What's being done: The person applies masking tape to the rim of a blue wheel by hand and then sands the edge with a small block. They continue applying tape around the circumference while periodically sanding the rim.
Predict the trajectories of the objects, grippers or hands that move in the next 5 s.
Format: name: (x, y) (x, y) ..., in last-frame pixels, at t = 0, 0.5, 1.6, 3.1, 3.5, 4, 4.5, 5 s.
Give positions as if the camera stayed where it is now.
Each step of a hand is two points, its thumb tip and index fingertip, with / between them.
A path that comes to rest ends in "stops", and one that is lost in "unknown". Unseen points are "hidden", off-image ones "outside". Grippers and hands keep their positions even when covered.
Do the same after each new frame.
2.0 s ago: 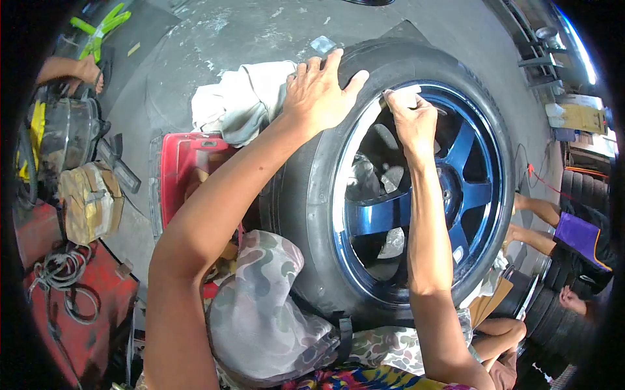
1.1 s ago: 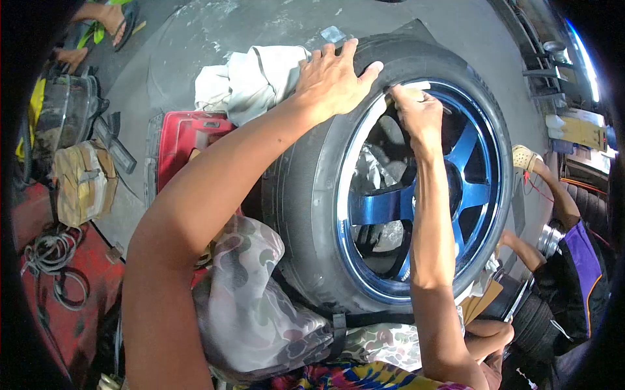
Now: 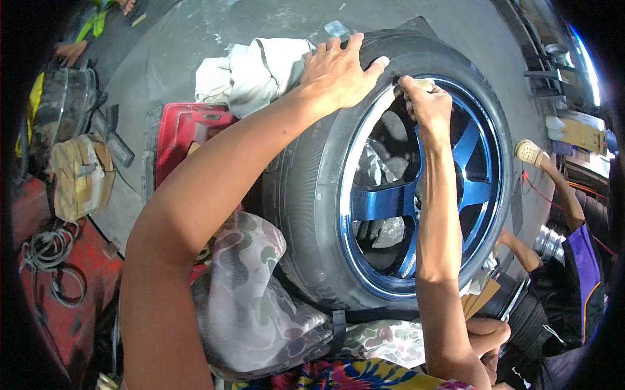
small tan sandpaper block: (421, 86) (419, 86) (417, 91) (416, 92) (411, 94) (401, 115) (404, 122) (388, 160)
left hand: (385, 61)/(354, 31) (384, 61)/(353, 30) (383, 60)/(353, 31) (384, 61)/(354, 31) (382, 64)/(354, 32) (379, 64)/(355, 32) (383, 65)/(356, 32) (385, 91)/(358, 31)
right hand: (400, 76)/(403, 88) (399, 80)/(403, 90) (402, 79)/(404, 87) (401, 82)/(401, 89) (397, 84)/(396, 93) (382, 110)/(385, 120) (395, 107)/(402, 110) (374, 149)/(381, 152)

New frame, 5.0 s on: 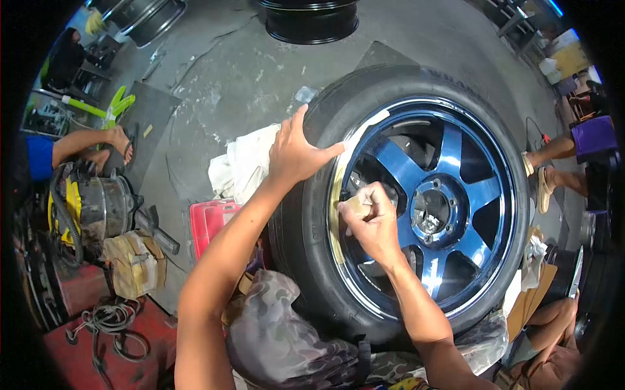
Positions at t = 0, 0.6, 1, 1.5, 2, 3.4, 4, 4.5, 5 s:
small tan sandpaper block: (357, 207) (385, 208) (385, 206) (366, 173) (350, 155) (352, 151) (349, 169) (350, 169) (356, 156)
left hand: (341, 146)/(300, 104) (347, 136)/(296, 101) (336, 145)/(290, 112) (339, 117)/(292, 118) stops
right hand: (342, 203)/(350, 203) (372, 211)/(374, 209) (378, 202)/(378, 199) (359, 168)/(363, 176) (345, 164)/(344, 153) (342, 162)/(339, 151) (338, 166)/(341, 162) (337, 164)/(340, 159) (346, 146)/(349, 142)

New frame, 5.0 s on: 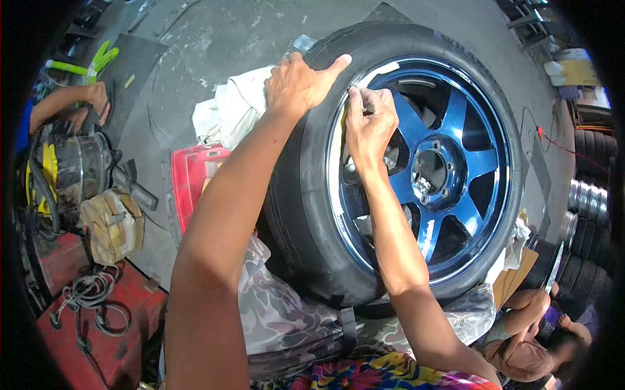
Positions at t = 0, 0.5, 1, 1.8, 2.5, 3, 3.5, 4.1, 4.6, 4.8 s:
small tan sandpaper block: (363, 101) (385, 90) (347, 101) (387, 86) (371, 97) (371, 91) (374, 91) (374, 102) (366, 96) (358, 104)
right hand: (355, 90)/(357, 86) (377, 91)/(379, 90) (348, 111)/(351, 103) (375, 86)/(382, 86) (361, 94)/(365, 98) (356, 84)/(354, 92) (357, 86)/(359, 89) (364, 97)/(364, 103) (365, 101)/(365, 87) (361, 111)/(358, 98)

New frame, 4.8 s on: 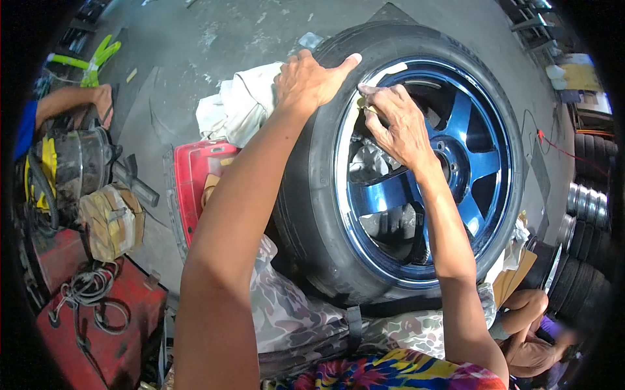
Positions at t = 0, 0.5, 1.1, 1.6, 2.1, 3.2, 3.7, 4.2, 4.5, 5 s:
small tan sandpaper block: (367, 103) (371, 108) (393, 89) (362, 106) (387, 86) (375, 88) (375, 88) (372, 94) (370, 96) (370, 102)
right hand: (371, 111)/(367, 98) (362, 117)/(361, 108) (381, 83)/(383, 78) (363, 114)/(365, 105) (376, 81)/(379, 77) (361, 83)/(365, 94) (361, 85)/(365, 94) (359, 87)/(364, 96) (358, 89)/(361, 98) (357, 94)/(360, 101)

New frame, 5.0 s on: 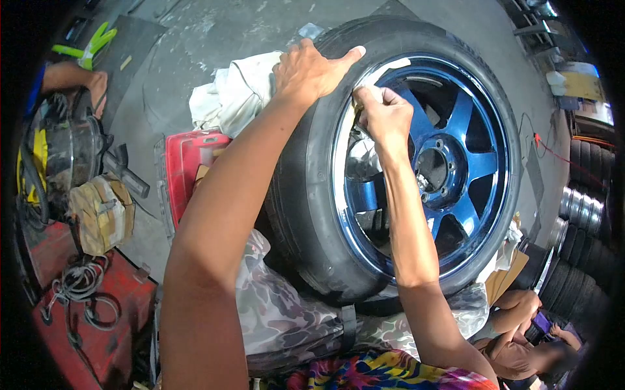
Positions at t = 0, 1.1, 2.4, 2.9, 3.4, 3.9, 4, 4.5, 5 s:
small tan sandpaper block: (371, 96) (372, 93) (373, 92) (369, 98) (370, 97) (369, 95) (368, 92) (365, 93) (380, 74)
right hand: (359, 87)/(360, 94) (360, 86)/(361, 97) (362, 84)/(363, 90) (356, 89)/(358, 99) (355, 91)/(356, 100) (354, 89)/(362, 95) (354, 86)/(363, 92) (352, 84)/(365, 94) (365, 67)/(374, 79)

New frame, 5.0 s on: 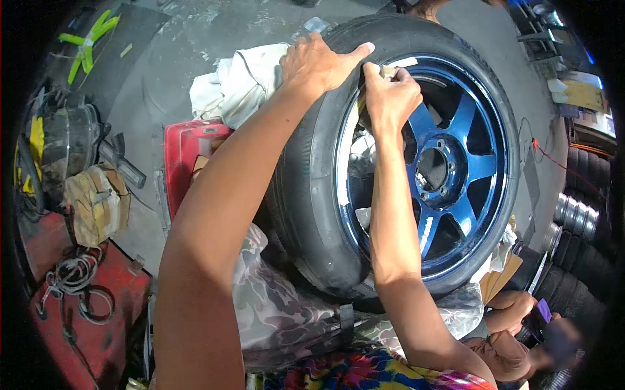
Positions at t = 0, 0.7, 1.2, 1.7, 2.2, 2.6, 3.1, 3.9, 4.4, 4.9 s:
small tan sandpaper block: (388, 72) (383, 81) (381, 84) (384, 80) (377, 91) (383, 82) (376, 93) (382, 85) (428, 81) (428, 79)
right hand: (373, 64)/(381, 77) (369, 75)/(371, 83) (368, 79)/(369, 85) (373, 74)/(372, 80) (366, 85)/(367, 92) (372, 74)/(372, 81) (363, 84)/(365, 94) (371, 76)/(376, 87) (421, 69)/(424, 74) (418, 72)/(424, 78)

